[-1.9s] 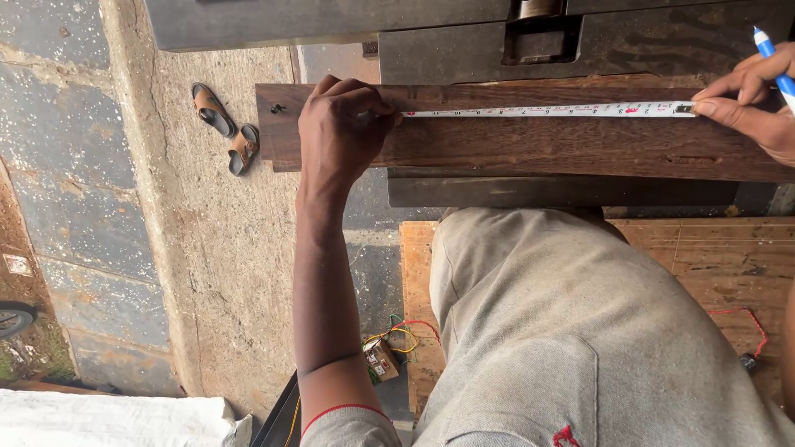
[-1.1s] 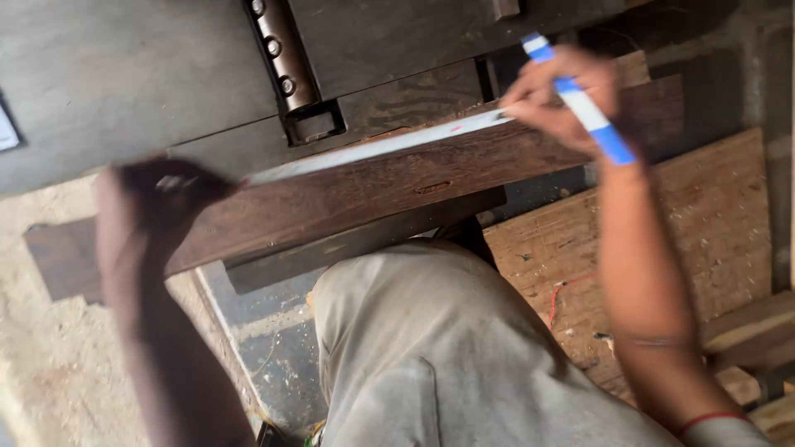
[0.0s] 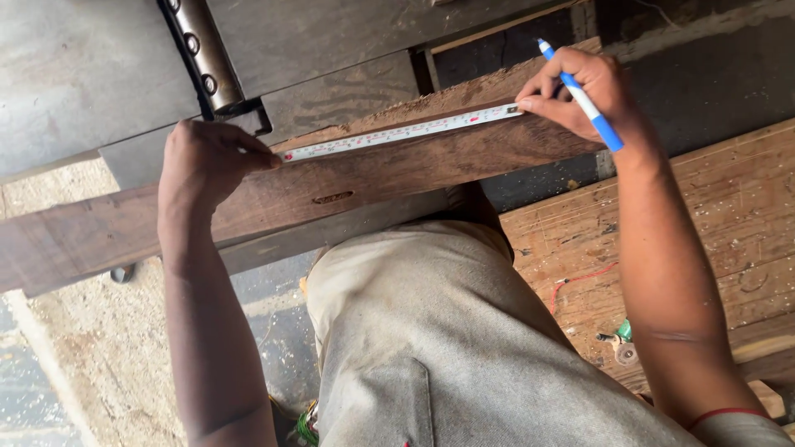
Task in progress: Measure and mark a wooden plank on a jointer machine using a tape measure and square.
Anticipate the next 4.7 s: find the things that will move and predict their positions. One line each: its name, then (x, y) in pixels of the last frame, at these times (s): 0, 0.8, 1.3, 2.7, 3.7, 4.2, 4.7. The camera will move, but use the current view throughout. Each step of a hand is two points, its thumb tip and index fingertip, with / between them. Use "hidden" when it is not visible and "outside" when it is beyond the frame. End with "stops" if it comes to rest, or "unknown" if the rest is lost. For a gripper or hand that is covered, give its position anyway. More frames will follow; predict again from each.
white tape measure: (385, 137) (410, 128) (419, 128) (398, 132) (373, 142) (338, 144) (342, 148)
blue and white pen: (581, 96) (579, 31) hidden (584, 86) (540, 119) (466, 149) (434, 174)
left hand: (274, 160)/(263, 149) (276, 162)/(269, 157) (279, 162)/(275, 158) (289, 160)/(286, 160) (274, 160)/(270, 155) (272, 164)/(270, 161) (278, 166)/(279, 162)
right hand: (524, 99)/(547, 97) (554, 83)/(547, 82) (562, 82)/(574, 98) (530, 89)/(552, 91) (497, 108)/(517, 113) (437, 118)/(445, 119) (404, 155)/(388, 138)

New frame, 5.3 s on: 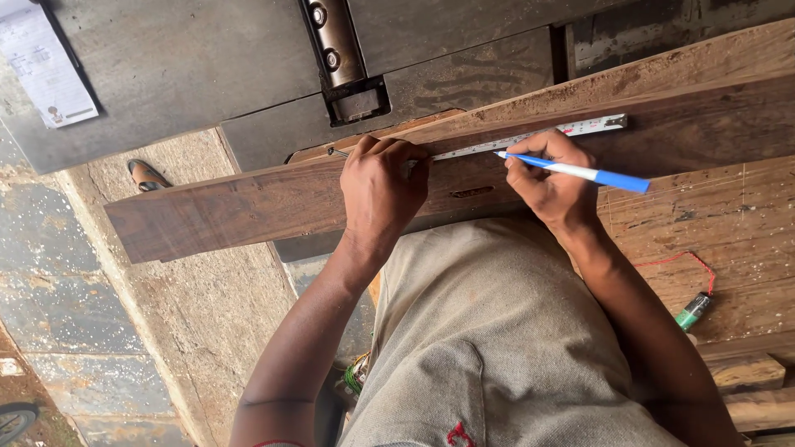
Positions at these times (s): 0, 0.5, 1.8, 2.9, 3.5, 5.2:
white tape measure: (484, 147) (488, 143) (488, 146) (478, 149) (476, 147) outside
blue and white pen: (573, 170) (580, 179) (592, 176) (555, 172) (538, 180) (727, 284)
left hand: (425, 158)/(424, 154) (422, 158)/(423, 154) (423, 159)/(426, 156) (426, 159)/(427, 158) (426, 162)/(427, 158) outside
right hand: (512, 158)/(515, 155) (519, 155)/(528, 149) (526, 161)/(530, 156) (492, 162)/(497, 156) (480, 163)/(487, 156) (693, 239)/(701, 236)

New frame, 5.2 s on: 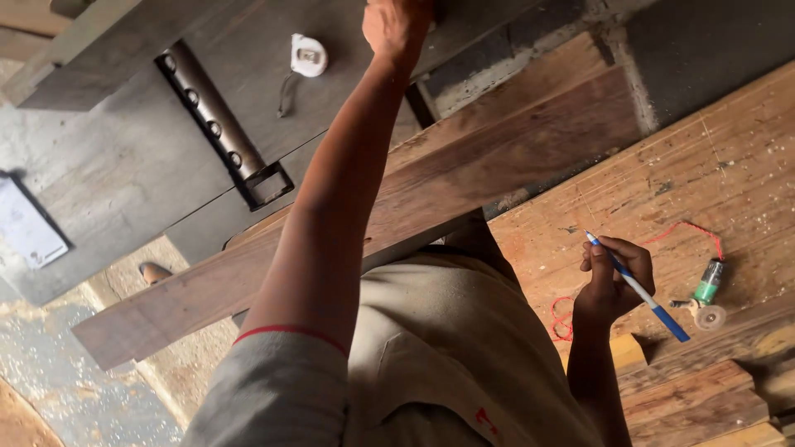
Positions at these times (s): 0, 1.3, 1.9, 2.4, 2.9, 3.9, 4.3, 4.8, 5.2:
blue and white pen: (637, 287) (685, 290) (666, 240) (591, 179) (567, 179) (561, 143) (612, 257) (638, 208) (613, 189)
metal try square: hidden (524, 161) (508, 162) (514, 157) (512, 158) (512, 164) (511, 164) (508, 172) (523, 163)
left hand: outside (468, 155)/(468, 112) (460, 157)/(448, 123) (463, 157)/(453, 116) (462, 159)/(453, 118) (462, 159)/(451, 121) (462, 161)/(452, 125) (457, 164)/(446, 133) (468, 166)/(460, 121)
right hand: (600, 247)/(605, 242) (654, 244)/(657, 243) (628, 204)/(633, 194) (561, 159)/(556, 143) (543, 162)/(538, 139) (535, 139)/(526, 133) (575, 240)/(571, 226) (604, 185)/(603, 169) (586, 171)/(580, 153)

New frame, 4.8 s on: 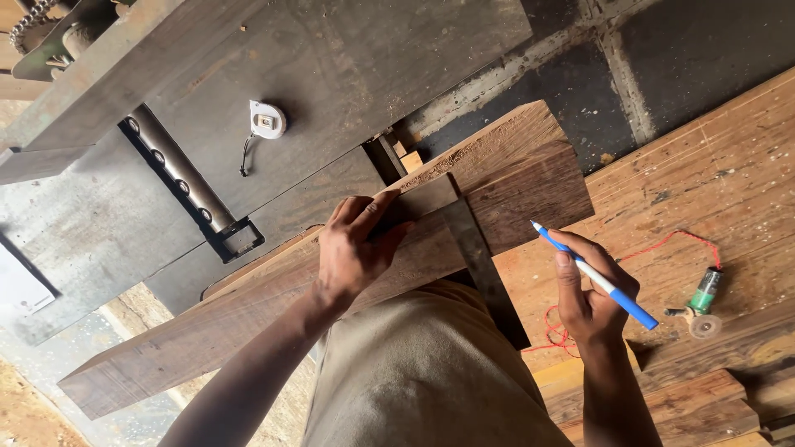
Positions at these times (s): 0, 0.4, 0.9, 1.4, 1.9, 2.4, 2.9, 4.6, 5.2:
blue and white pen: (595, 276) (568, 257) (541, 244) (521, 249) (629, 275) (610, 226) (575, 202) hidden (324, 360)
metal try square: (463, 228) (476, 222) (476, 222) (474, 221) (494, 214) (522, 203) (522, 208) (360, 288) (213, 285)
left hand: (410, 220)/(397, 189) (421, 223)/(407, 180) (420, 225)/(407, 180) (421, 222)/(409, 177) (437, 210)/(424, 170) (462, 204)/(447, 156) (461, 205)/(449, 160) (324, 301)/(298, 264) (162, 288)/(140, 253)
right hand: (561, 248)/(560, 230) (541, 235)/(535, 214) (513, 225)/(505, 204) (500, 233)/(495, 211) (592, 251)/(588, 230) (581, 207)/(570, 188) (550, 188)/(540, 171) (486, 213)/(495, 201) (294, 350)/(291, 332)

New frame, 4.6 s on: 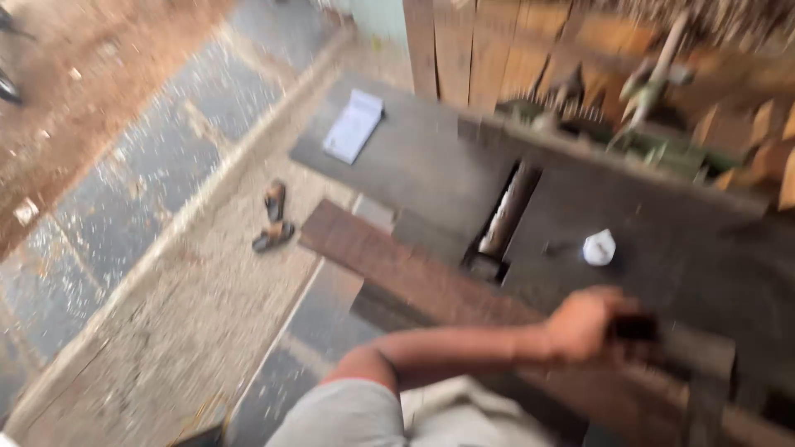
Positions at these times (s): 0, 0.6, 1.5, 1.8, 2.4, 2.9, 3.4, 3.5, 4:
blue and white pen: hidden (592, 379) (676, 415) (681, 415) (622, 350) (619, 331) (606, 329) (603, 327) (600, 322)
metal try square: (704, 379) (528, 258) (557, 312) (562, 310) (564, 306) stops
left hand: (644, 354)/(644, 320) (513, 227)/(515, 200) (548, 279)/(563, 252) (550, 277)/(567, 251) (550, 272)/(568, 247) stops
right hand: (696, 432)/(704, 432) (578, 350)/(569, 338) (670, 387)/(636, 367) (673, 389)/(644, 367) (611, 327)/(602, 318) (611, 311)/(608, 296) (597, 315)/(599, 298) (594, 314)/(597, 296) (590, 310)/(599, 290)

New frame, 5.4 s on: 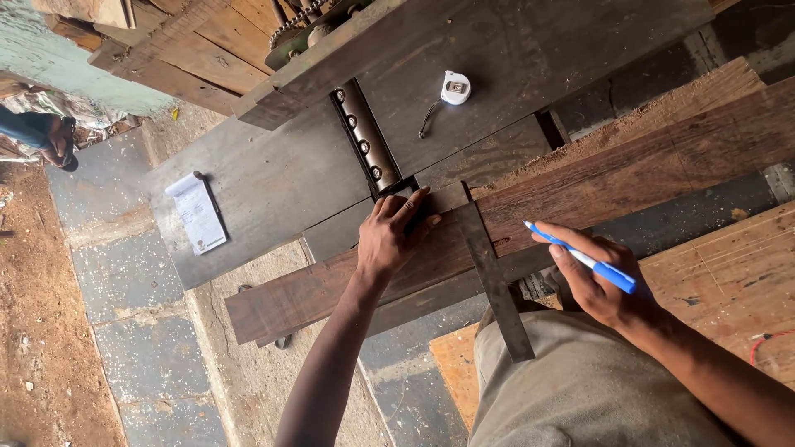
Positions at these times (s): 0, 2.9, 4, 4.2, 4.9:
blue and white pen: (580, 257) hidden (592, 217) (574, 215) (557, 243)
metal try square: (473, 232) (466, 239) (496, 222) stops
left hand: (437, 220)/(425, 187) (428, 242)/(417, 208) (454, 209)/(440, 175) stops

